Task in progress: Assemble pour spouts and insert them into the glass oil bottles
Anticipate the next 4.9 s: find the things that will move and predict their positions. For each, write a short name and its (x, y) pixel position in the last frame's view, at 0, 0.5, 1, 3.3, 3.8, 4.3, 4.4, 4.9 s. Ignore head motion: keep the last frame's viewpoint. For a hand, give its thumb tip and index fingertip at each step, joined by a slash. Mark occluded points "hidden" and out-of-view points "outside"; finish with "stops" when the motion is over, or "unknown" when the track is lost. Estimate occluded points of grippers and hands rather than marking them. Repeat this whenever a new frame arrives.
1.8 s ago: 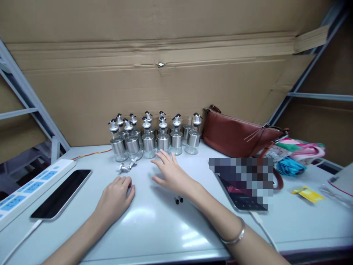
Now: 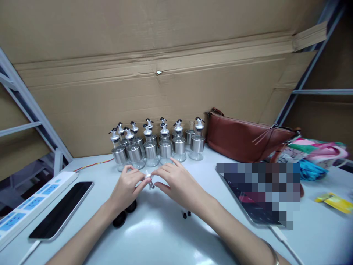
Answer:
silver pour spout body: (149, 181) (151, 188) (152, 181) (151, 191) (154, 194) (151, 188) (150, 187) (149, 185)
small black spout cap: (185, 215) (185, 215) (185, 215) (185, 215) (185, 215) (185, 215) (185, 215) (173, 198)
left hand: (149, 178)/(147, 185) (149, 182)/(149, 190) (153, 190)/(151, 181) (157, 193)/(158, 189) (158, 195)/(159, 191) (154, 189)/(156, 185) (154, 187)/(155, 183) (152, 186)/(154, 182)
right hand: (156, 184)/(152, 179) (157, 182)/(150, 186) (157, 177)/(150, 178) unknown

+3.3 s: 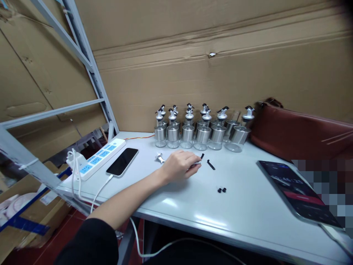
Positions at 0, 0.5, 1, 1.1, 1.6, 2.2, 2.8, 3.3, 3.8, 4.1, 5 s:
small black spout cap: (220, 191) (220, 191) (220, 191) (220, 191) (212, 174) (202, 154) hidden hidden hidden hidden (203, 152)
left hand: (200, 165)/(200, 163) (201, 166)/(200, 165) (199, 161)/(199, 158) (198, 159)/(198, 157) (197, 158)/(197, 156) (202, 158)/(196, 155) (205, 157)/(202, 157) (203, 156)/(198, 155) (203, 155)/(197, 157) (204, 156)/(197, 158) (202, 154)/(199, 154)

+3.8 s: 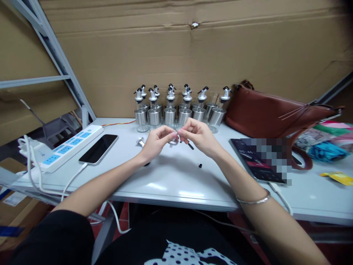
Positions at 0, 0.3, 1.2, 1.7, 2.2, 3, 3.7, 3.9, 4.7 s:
silver pour spout body: (174, 139) (175, 139) (175, 136) (184, 132) (193, 130) (186, 135) (187, 137) (188, 137) (190, 126)
small black spout cap: hidden hidden (180, 130) hidden hidden hidden (192, 130) (194, 129) hidden
round black stopper: hidden hidden hidden (152, 152) (152, 152) (163, 144) (176, 133) (177, 131) (180, 135)
left hand: (179, 133)/(175, 137) (180, 135)/(175, 138) (179, 132)/(177, 133) (168, 130)/(171, 128) (161, 136)/(157, 139) (166, 135)/(158, 141) (174, 137)/(171, 137) (173, 136)/(176, 131) (176, 140)/(177, 137)
right hand: (177, 132)/(187, 133) (174, 132)/(185, 134) (176, 125)/(171, 135) (185, 118)/(182, 128) (192, 118)/(194, 120) (180, 125)/(183, 132) (176, 131)/(181, 136) (178, 127)/(181, 133) (194, 112)/(183, 118)

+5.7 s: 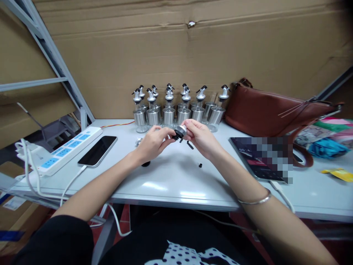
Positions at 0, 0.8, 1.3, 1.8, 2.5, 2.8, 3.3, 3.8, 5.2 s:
silver pour spout body: (183, 130) (180, 133) (179, 134) (179, 132) (176, 128) (174, 129) (173, 129) (172, 133) (173, 133)
round black stopper: (179, 133) (177, 137) (177, 137) (177, 134) (174, 130) (173, 131) (173, 132) (171, 135) (174, 135)
left hand: (174, 139)/(174, 136) (174, 143)/(183, 128) (173, 141)/(180, 131) (174, 138)/(180, 128) (174, 135)/(175, 127) (174, 135)/(174, 128) (173, 137)/(173, 129) (172, 140)/(171, 134) (176, 140)/(178, 131)
right hand: (183, 118)/(183, 128) (180, 123)/(182, 132) (178, 124)/(182, 133) (179, 123)/(181, 131) (176, 129)/(174, 125) (175, 131)/(173, 128) (174, 135)/(175, 130) (172, 139)/(173, 134) (172, 131)/(177, 133)

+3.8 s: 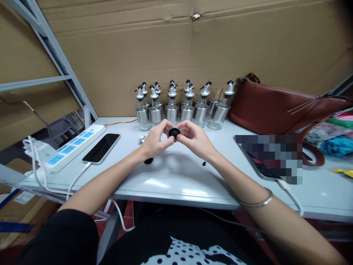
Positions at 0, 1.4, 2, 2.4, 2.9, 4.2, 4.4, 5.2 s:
silver pour spout body: (175, 130) (176, 130) hidden hidden hidden (175, 136) (177, 138) hidden
round black stopper: (174, 132) (177, 132) (177, 134) (175, 136) (179, 133) (173, 138) (175, 140) (201, 126)
left hand: (175, 137)/(174, 132) (179, 138)/(181, 128) (177, 136)/(182, 128) (173, 142)/(171, 133) (163, 144)/(160, 140) (156, 141)/(158, 142) (157, 141)/(159, 143) (156, 141)/(167, 139)
right hand: (175, 137)/(176, 131) (176, 129)/(181, 130) (175, 129)/(181, 130) (174, 130)/(178, 131) (178, 126)/(181, 128) (171, 138)/(169, 136) (175, 141)/(172, 142) (191, 126)/(188, 128)

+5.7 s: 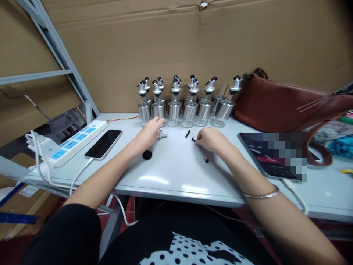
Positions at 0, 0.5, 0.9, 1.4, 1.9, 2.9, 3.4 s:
silver pour spout body: hidden hidden (187, 135) (182, 128) (182, 129) (181, 135) (181, 137)
round black stopper: (201, 129) (197, 135) (192, 140) (184, 136) (183, 134) (181, 142) (181, 144)
black spout lever: (194, 140) (187, 139) (185, 128) (187, 120) (190, 123) (182, 126) (182, 128)
left hand: (154, 131)/(165, 125) (167, 131)/(171, 127) (182, 133)/(183, 133) (179, 126)/(179, 125) (180, 124)/(177, 123) (183, 129)/(177, 125) (185, 131)/(176, 129)
right hand: (198, 142)/(198, 142) (189, 143)/(191, 146) (184, 133)/(187, 139) (182, 124)/(186, 131) (184, 118)/(190, 124) (183, 124)/(179, 125) (183, 125)/(176, 123)

